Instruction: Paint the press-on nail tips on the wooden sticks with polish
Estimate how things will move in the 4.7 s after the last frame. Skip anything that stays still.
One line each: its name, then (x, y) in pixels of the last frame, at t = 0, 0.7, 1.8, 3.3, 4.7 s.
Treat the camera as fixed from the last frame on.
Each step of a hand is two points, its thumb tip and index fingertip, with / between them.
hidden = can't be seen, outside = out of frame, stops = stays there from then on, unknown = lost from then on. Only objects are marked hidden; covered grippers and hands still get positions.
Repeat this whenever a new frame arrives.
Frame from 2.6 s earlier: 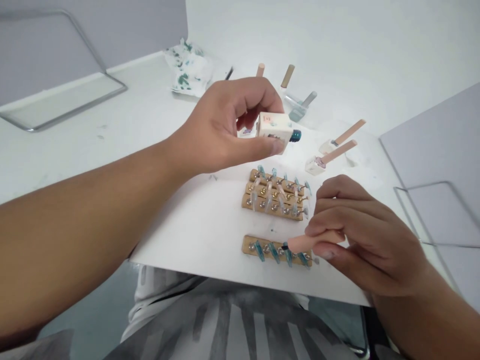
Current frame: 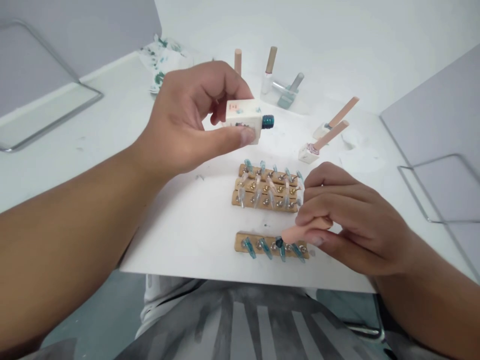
white square bottle of teal polish: (245, 119) (243, 120) (273, 170) (285, 182) (286, 190)
peach-handled polish brush cap: (302, 231) (371, 214) (353, 189) (335, 188) (351, 192)
left hand: (255, 139)/(249, 120) (254, 147)/(252, 124) (273, 192)/(293, 164) (278, 197)/(305, 167) (280, 204)/(312, 176)
right hand: (305, 232)/(310, 233) (383, 212)/(376, 202) (365, 185)/(365, 184) (345, 190)/(346, 186) (361, 192)/(364, 191)

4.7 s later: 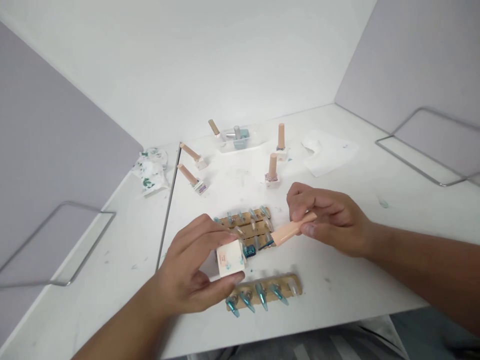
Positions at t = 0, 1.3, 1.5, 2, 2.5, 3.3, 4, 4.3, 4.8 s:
white square bottle of teal polish: (231, 258) (213, 236) (213, 236) (213, 236) (212, 236) (211, 235) (227, 262) (229, 262) (237, 265)
peach-handled polish brush cap: (291, 230) (307, 273) (307, 272) (305, 267) (303, 260) (300, 246) (295, 240) (293, 241) (279, 252)
left hand: (238, 266)/(243, 240) (219, 242)/(221, 217) (220, 244)/(222, 219) (221, 242)/(224, 217) (219, 242)/(220, 217) (217, 242)/(221, 220) (236, 274)/(239, 243) (239, 274)/(241, 243) (247, 277)/(247, 246)
right hand: (301, 225)/(299, 226) (305, 261)/(311, 272) (303, 260)/(310, 272) (301, 257)/(308, 266) (301, 250)/(306, 258) (301, 235)/(306, 245) (309, 236)/(298, 238) (307, 238)/(296, 240) (288, 252)/(282, 251)

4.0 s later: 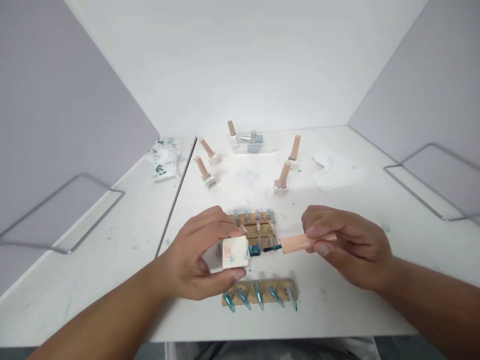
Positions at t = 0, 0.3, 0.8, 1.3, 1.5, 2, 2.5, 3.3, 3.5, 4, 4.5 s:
white square bottle of teal polish: (236, 252) (238, 253) (244, 257) (236, 258) (234, 253) (232, 240) (232, 239) (230, 239) stops
peach-handled polish brush cap: (304, 242) (301, 243) (285, 252) (342, 296) (348, 323) (338, 320) (347, 327) (339, 332) (342, 325) (336, 326) (336, 308)
left hand: (242, 266)/(250, 236) (244, 266)/(253, 236) (251, 270)/(257, 240) (241, 266)/(249, 244) (240, 262)/(246, 243) (238, 253)/(239, 236) (235, 253)/(241, 234) (234, 251)/(240, 235) (233, 250)/(239, 235) (232, 247)/(234, 230) (230, 249)/(236, 231)
right hand: (317, 241)/(309, 240) (313, 243)/(306, 241) (294, 254)/(290, 251) (351, 291)/(344, 295) (364, 329)/(356, 343) (349, 327)/(348, 336) (355, 329)/(355, 343) (353, 337)/(351, 352) (354, 333)/(353, 348) (352, 338)/(352, 357) (346, 306)/(341, 310)

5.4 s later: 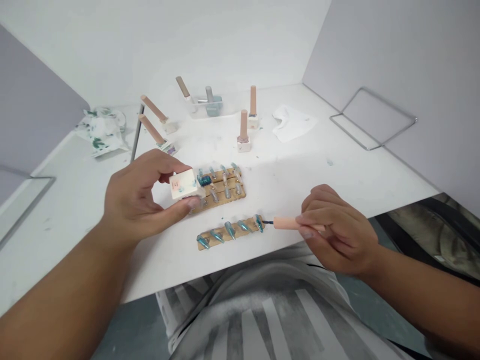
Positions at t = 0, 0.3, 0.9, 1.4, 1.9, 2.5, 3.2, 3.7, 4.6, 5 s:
white square bottle of teal polish: (185, 185) (184, 185) (185, 184) (185, 185) (185, 185) (184, 185) (190, 192) (199, 205) (211, 218) (202, 208)
peach-handled polish brush cap: (293, 224) (287, 231) (295, 236) (291, 231) (291, 238) (295, 238) (278, 198) (269, 196) (254, 212) (271, 215)
left hand: (193, 196)/(193, 175) (192, 194)/(192, 176) (195, 195)/(191, 176) (194, 196)/(192, 176) (194, 196)/(191, 176) (194, 196)/(191, 177) (199, 204)/(195, 183) (208, 219)/(208, 192) (220, 234)/(222, 206) (214, 224)/(217, 198)
right hand: (302, 223)/(299, 229) (300, 230)/(296, 236) (304, 235)/(301, 244) (303, 236)/(298, 242) (303, 238)/(299, 247) (308, 240)/(304, 247) (291, 198)/(284, 190) (284, 192)/(275, 188) (262, 220)/(253, 206) (277, 221)/(272, 213)

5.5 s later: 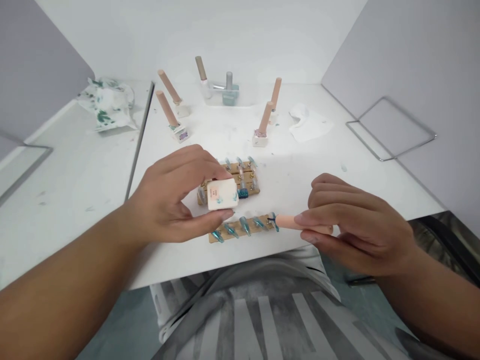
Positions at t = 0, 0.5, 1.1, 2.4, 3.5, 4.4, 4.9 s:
peach-handled polish brush cap: (299, 224) (291, 218) (298, 221) (305, 218) (303, 233) (300, 232) (302, 227)
right hand: (303, 231)/(299, 233) (296, 224)/(291, 224) (304, 224)/(300, 229) (308, 218)/(308, 225) (307, 234)/(308, 242) (304, 233)/(305, 240) (307, 228)/(307, 235)

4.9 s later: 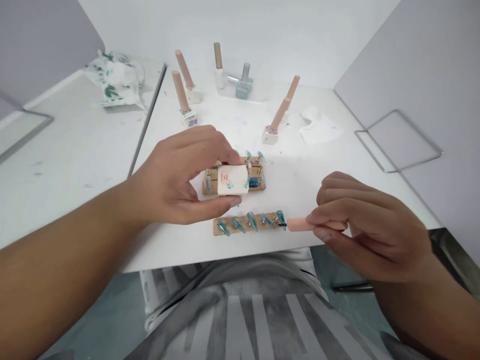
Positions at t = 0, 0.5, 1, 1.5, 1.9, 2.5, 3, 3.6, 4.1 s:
peach-handled polish brush cap: (310, 225) (301, 215) (304, 206) (303, 217) (311, 218) (320, 225) (319, 225) (314, 225) (321, 231)
right hand: (315, 226)/(316, 233) (304, 216)/(304, 222) (307, 212)/(307, 213) (310, 223)/(306, 223) (316, 220)/(312, 224) (325, 224)/(328, 234) (323, 222)/(327, 234) (318, 226)/(321, 235) (330, 231)/(328, 241)

